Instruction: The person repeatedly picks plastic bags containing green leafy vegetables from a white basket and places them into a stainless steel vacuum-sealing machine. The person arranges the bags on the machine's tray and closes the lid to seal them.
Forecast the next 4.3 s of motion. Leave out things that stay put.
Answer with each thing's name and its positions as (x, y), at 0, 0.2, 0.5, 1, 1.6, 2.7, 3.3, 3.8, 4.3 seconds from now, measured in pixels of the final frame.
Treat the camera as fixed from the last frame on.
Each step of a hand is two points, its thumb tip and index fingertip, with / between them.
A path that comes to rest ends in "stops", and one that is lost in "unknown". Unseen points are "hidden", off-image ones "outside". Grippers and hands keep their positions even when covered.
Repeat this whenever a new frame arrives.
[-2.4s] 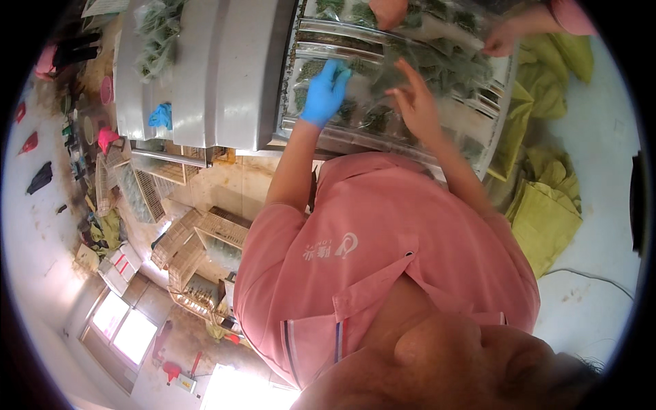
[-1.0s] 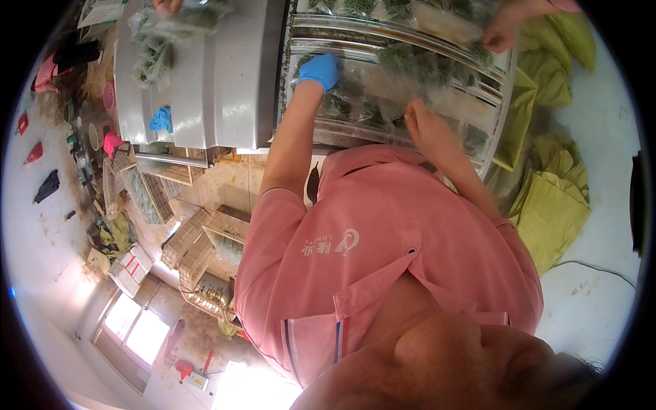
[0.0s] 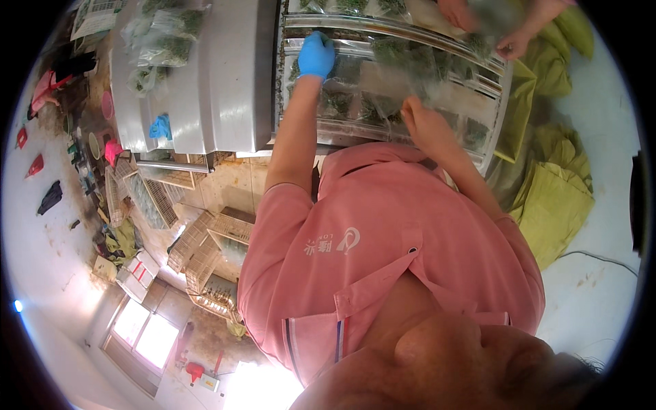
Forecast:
small clear bag of greens: (395, 80) (396, 79) (421, 67) stops
small clear bag of greens: (436, 64) (436, 64) (436, 64) (436, 64) (436, 64) (472, 120) (482, 112) (480, 99) (475, 100)
left hand: (330, 42)/(324, 40) (333, 41)/(326, 39) (371, 104)/(374, 95) (366, 85)/(366, 81) (365, 53)/(360, 50) (435, 99)/(433, 93) (463, 88)/(457, 85) (460, 80)/(451, 77) (465, 98)/(459, 87)
right hand: (405, 112)/(410, 109) (405, 108)/(408, 104) (403, 117)/(400, 105) (392, 102)/(393, 93) (470, 54)/(470, 51) (467, 121)/(468, 114) (491, 109)/(493, 109) (489, 87)/(491, 82) (490, 83)/(492, 81)

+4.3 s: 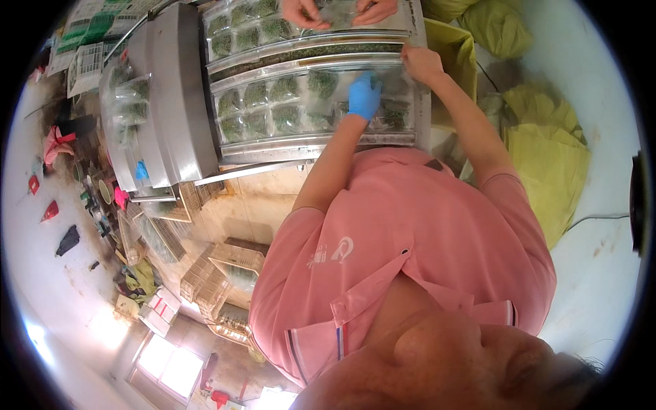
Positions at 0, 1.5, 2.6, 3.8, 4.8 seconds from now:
small clear bag of greens: (384, 80) (368, 101) (355, 94) (356, 80) (343, 87)
left hand: (380, 82)/(373, 73) (305, 75)/(301, 75) (336, 82)/(332, 78) (337, 70)/(332, 69) (240, 189)/(239, 187)
right hand: (406, 58)/(409, 55) (357, 76)/(362, 82) (371, 89)/(369, 84) (369, 65)/(368, 55) (335, 68)/(340, 61)

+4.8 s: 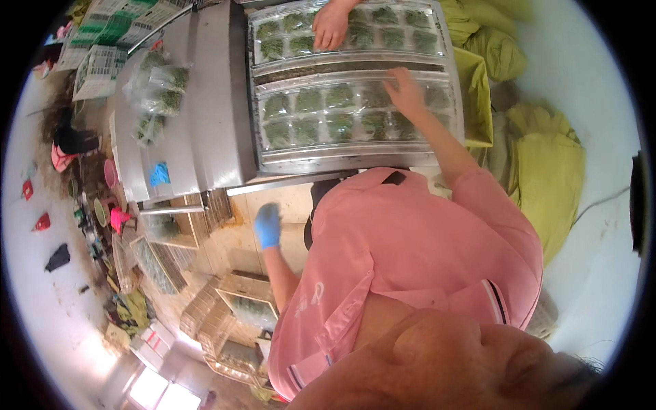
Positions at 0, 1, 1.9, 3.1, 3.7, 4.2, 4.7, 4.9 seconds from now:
stainless steel vacuum sealer lid: (187, 108) (173, 119) (333, 63) (307, 60) stops
bunch of vacuum-sealed bags of greens: hidden hidden (171, 168) (191, 146) (183, 148) (181, 144) (165, 146) (163, 143)
left hand: (275, 206)/(273, 204) (165, 213)/(164, 212) (373, 188)/(371, 185) (208, 123)/(198, 118) (153, 156)/(148, 158) (153, 162)/(144, 162) (131, 172)/(137, 165) (129, 170)/(136, 163)
right hand: (388, 82)/(391, 76) (360, 189)/(360, 186) (398, 179)/(397, 169) (225, 185)/(222, 174) (205, 146)/(224, 135) (177, 137)/(183, 142) (150, 146)/(157, 147) (139, 148)/(145, 148)

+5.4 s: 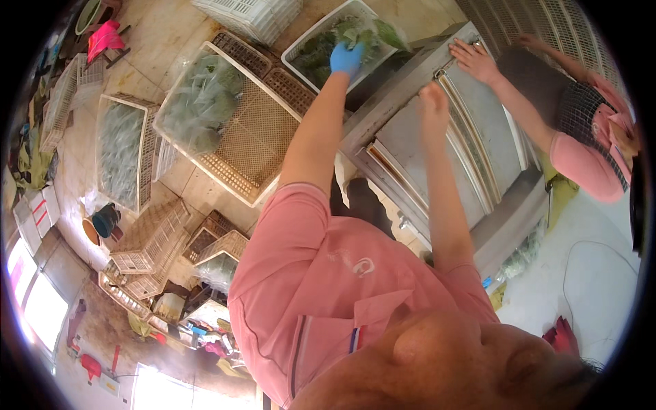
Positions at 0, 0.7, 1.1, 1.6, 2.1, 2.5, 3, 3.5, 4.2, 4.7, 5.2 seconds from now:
bunch of vacuum-sealed bags of greens: (367, 39) (332, 49) (332, 49) (332, 49) (332, 49) (332, 49) (332, 49) (332, 49) hidden hidden hidden
clear plastic bag of green vegetables: hidden hidden hidden (206, 99) (214, 139) (318, 170) (493, 213) (507, 214) (493, 210) (496, 213) (486, 223)
clear plastic bag of green vegetables: hidden hidden hidden (207, 119) (232, 161) (294, 161) (470, 159) (483, 141) stops
clear plastic bag of green vegetables: hidden hidden hidden (193, 132) (212, 168) (255, 168) (477, 133) (460, 133) (470, 138) stops
clear plastic bag of green vegetables: hidden hidden hidden hidden (248, 113) (364, 141) (506, 205) (519, 184) (510, 194) stops
clear plastic bag of green vegetables: hidden hidden hidden hidden hidden (321, 131) (476, 149) (489, 145) stops
left hand: (359, 48)/(346, 46) (232, 167)/(217, 172) (214, 141)/(185, 141) (212, 134)/(197, 124) (226, 176)/(223, 170) (282, 201)/(283, 191) (482, 160)/(489, 153) (486, 133)/(505, 111) (474, 166)/(473, 164) (469, 177)/(468, 174) (452, 188)/(456, 183)
right hand: (422, 89)/(427, 84) (266, 128)/(260, 106) (230, 104)/(206, 92) (232, 98)/(229, 98) (244, 138)/(245, 137) (361, 203)/(348, 190) (505, 208)/(504, 204) (505, 179)/(519, 171) (500, 199)/(515, 198) (496, 225)/(498, 223) (485, 294)/(494, 301)

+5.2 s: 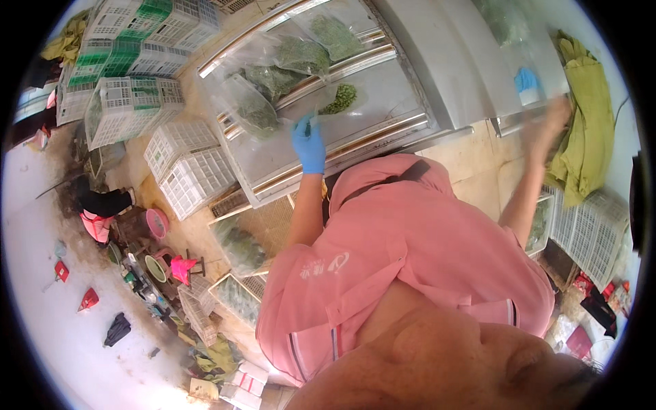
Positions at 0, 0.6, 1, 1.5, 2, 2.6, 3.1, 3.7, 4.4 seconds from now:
clear plastic bag of green vegetables: (336, 100) (351, 112) (376, 88) (374, 91) (371, 91) (376, 92) stops
clear plastic bag of green vegetables: (272, 82) (272, 82) (272, 82) (272, 82) (272, 82) (272, 82) (268, 82) (314, 99) (322, 136)
left hand: (314, 122)/(312, 114) (335, 135)/(337, 126) (366, 119)/(354, 100) (365, 132)/(354, 106) (363, 121)/(352, 102) (370, 122)/(359, 102) (286, 68)/(284, 68) (301, 126)/(303, 121) (306, 154)/(311, 148)
right hand: (521, 104)/(542, 93) (384, 95)/(381, 95) (415, 112)/(417, 105) (416, 121)/(430, 114) (413, 123)/(414, 129) (423, 124)/(422, 125) (392, 100)/(397, 107) (333, 82)/(329, 76) (349, 123)/(347, 124)

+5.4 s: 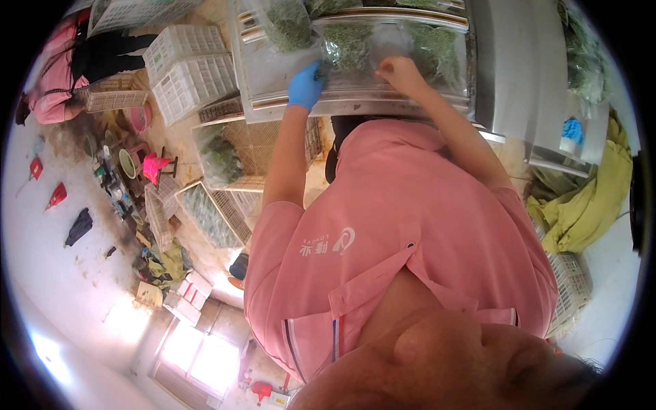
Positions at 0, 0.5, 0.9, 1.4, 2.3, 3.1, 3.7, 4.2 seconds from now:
clear plastic bag of green vegetables: (287, 25) (287, 25) (287, 25) (285, 23) (284, 35) (268, 45) (282, 57) (281, 60)
left hand: (324, 77)/(320, 63) (315, 93)/(307, 81) (310, 113)/(313, 107) (261, 22)/(261, 17) (267, 63)/(275, 59) (258, 66)/(253, 55) (264, 74)/(262, 64) (264, 82)/(262, 71)
right hand: (377, 74)/(382, 70) (376, 98)/(379, 92) (379, 86)/(382, 84) (317, 20)/(317, 17) outside (303, 57)/(313, 59) (317, 85)/(324, 80) (316, 88)/(327, 86)

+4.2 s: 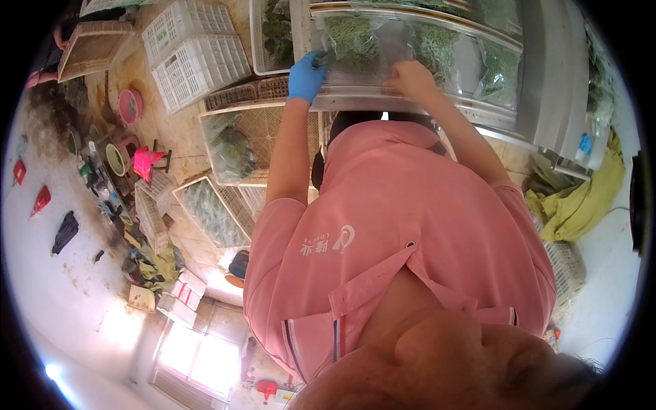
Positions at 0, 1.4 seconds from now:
left hand: (325, 66)/(322, 54) (369, 40)/(348, 13)
right hand: (387, 82)/(397, 81) (486, 54)/(508, 41)

